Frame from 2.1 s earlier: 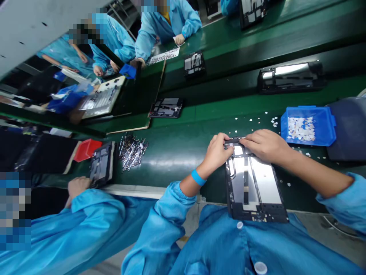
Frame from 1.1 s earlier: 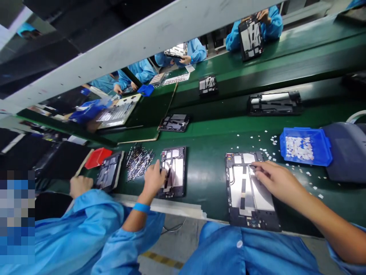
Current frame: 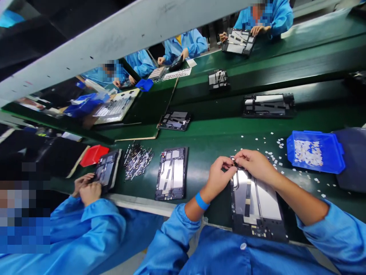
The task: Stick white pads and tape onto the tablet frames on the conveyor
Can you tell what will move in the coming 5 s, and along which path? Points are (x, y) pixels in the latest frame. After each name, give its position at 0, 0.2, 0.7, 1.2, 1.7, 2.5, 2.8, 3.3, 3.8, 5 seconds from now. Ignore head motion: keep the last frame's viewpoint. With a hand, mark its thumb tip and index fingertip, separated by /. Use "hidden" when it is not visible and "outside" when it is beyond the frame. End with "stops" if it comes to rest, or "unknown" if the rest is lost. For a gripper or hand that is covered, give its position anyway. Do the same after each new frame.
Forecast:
black tablet frame with silver panels: (256, 199) (256, 198) (257, 196) (255, 195) (255, 194) (255, 194) (255, 194) (255, 194) (255, 194) (250, 193)
left hand: (235, 167)/(233, 164) (235, 165)/(233, 162) (233, 167)/(234, 167) (233, 168)/(235, 168) (230, 164)/(230, 166) (231, 164)/(231, 165) (228, 165)/(230, 163) (227, 165)/(232, 160) (229, 165)/(234, 159) (224, 162)/(234, 161)
right hand: (236, 160)/(234, 162) (237, 161)/(235, 162) (237, 165)/(234, 166) (245, 165)/(244, 167) (271, 160)/(269, 160) (288, 154)/(288, 157) (270, 159)/(266, 160) (238, 157)/(242, 163) (238, 157)/(241, 161) (244, 160)/(238, 162)

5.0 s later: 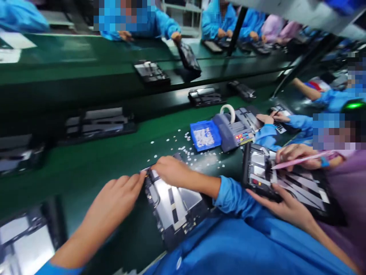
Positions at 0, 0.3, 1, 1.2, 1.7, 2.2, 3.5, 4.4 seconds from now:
black tablet frame with silver panels: (174, 202) (176, 204) (177, 203) (180, 206) (181, 206) (182, 207) (179, 205) (175, 200)
left hand: (133, 188)/(150, 177) (130, 187)/(147, 176) (127, 184)/(144, 172) (129, 184)/(144, 172) (128, 184)/(143, 171) (129, 184)/(143, 172) (129, 184)/(144, 172) (134, 180)/(144, 170)
right hand: (159, 172)/(154, 177) (156, 174)/(154, 176) (175, 177)/(172, 180) (239, 191)/(225, 192) (272, 190)/(251, 184) (274, 187)/(255, 182) (159, 169)/(157, 177) (154, 170)/(158, 171)

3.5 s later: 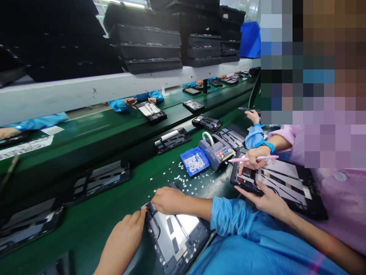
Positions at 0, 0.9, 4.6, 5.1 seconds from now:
black tablet frame with silver panels: (176, 233) (174, 232) hidden (170, 222)

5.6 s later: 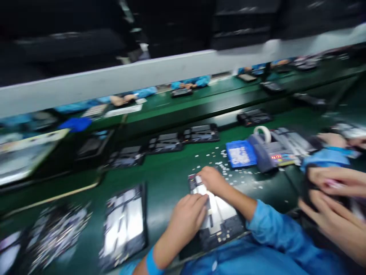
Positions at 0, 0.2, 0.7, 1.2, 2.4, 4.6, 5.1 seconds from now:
left hand: (200, 207)/(206, 199) (191, 203)/(195, 194) (188, 189)/(190, 181) (188, 189)/(190, 179) (186, 189)/(190, 179) (181, 186)/(189, 178) (186, 190)/(189, 180)

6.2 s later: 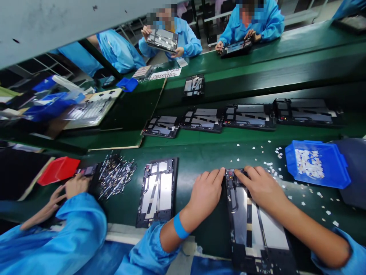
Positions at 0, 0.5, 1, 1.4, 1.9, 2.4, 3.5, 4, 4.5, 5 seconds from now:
black tablet frame with silver panels: (257, 220) (258, 221) (258, 220) (258, 221) (258, 222) (258, 222) (259, 223) (259, 223) (257, 218) (266, 235)
left hand: (218, 183)/(224, 170) (224, 181)/(230, 172) (223, 182)/(230, 171) (212, 187)/(221, 175) (222, 183)/(229, 174) (225, 183)/(231, 171) (226, 183)/(230, 172) (221, 183)/(226, 168) (228, 175)/(229, 170) (233, 179)/(235, 173)
right hand: (248, 180)/(235, 172) (248, 180)/(236, 172) (248, 180)/(235, 171) (249, 181)/(235, 171) (247, 181)/(236, 171) (248, 181)/(238, 172) (248, 181)/(237, 171) (248, 180)/(236, 170) (246, 179)/(237, 171) (253, 187)/(245, 176)

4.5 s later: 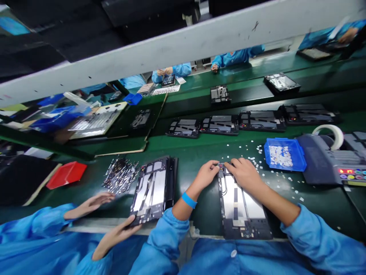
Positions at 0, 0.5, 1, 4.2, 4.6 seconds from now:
black tablet frame with silver panels: (242, 201) (247, 207) (250, 214) (240, 196) (238, 195)
left hand: (219, 169)/(220, 165) (221, 168)/(223, 163) (225, 171)/(228, 167) unknown
right hand: (233, 171)/(226, 165) (236, 172)/(230, 165) (243, 182)/(235, 169) (232, 168)/(229, 163) (231, 169)/(228, 166)

